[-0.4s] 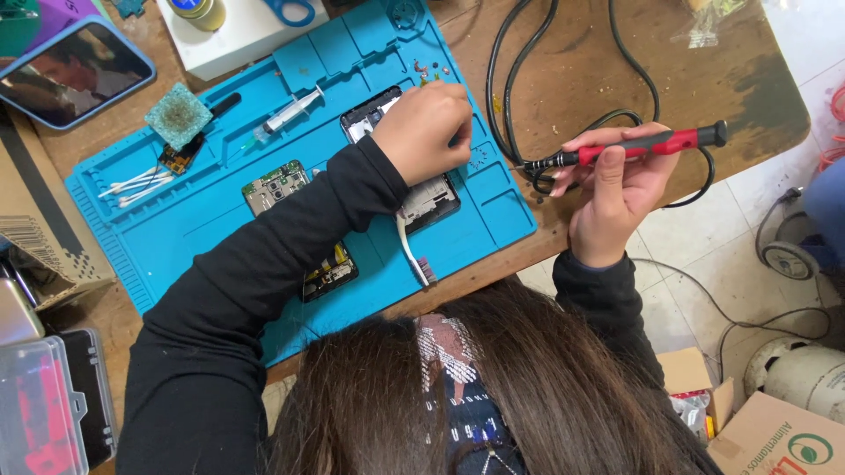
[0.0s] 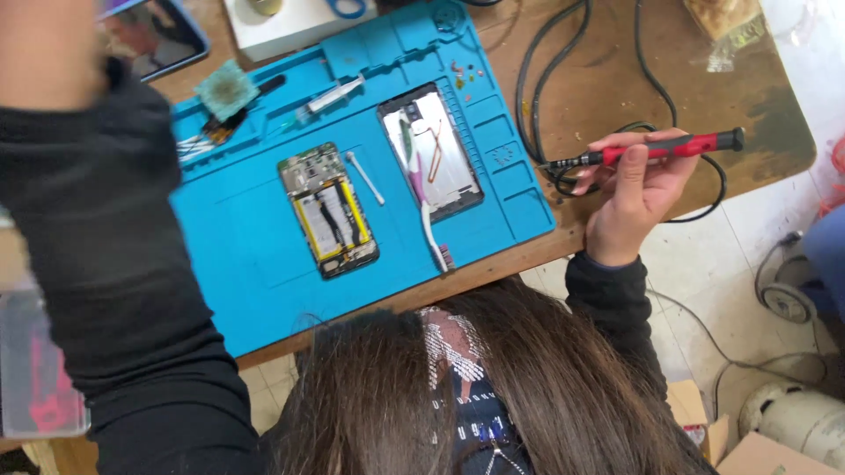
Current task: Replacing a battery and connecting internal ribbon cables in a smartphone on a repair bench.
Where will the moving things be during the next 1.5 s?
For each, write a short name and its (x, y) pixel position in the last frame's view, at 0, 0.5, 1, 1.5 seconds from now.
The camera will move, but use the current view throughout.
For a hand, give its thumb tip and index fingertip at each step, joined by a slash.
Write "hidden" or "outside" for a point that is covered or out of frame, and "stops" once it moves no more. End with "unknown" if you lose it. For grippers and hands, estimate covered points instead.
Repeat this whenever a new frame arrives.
red and black precision screwdriver: (647, 150) (650, 164) (294, 111) (384, 83)
left hand: (263, 14)/(254, 30) (143, 86)/(150, 118) (219, 161)/(225, 175) (278, 174)/(275, 177)
right hand: (640, 143)/(650, 141) (631, 147)/(646, 144) (297, 128)/(284, 90) (392, 69)/(427, 15)

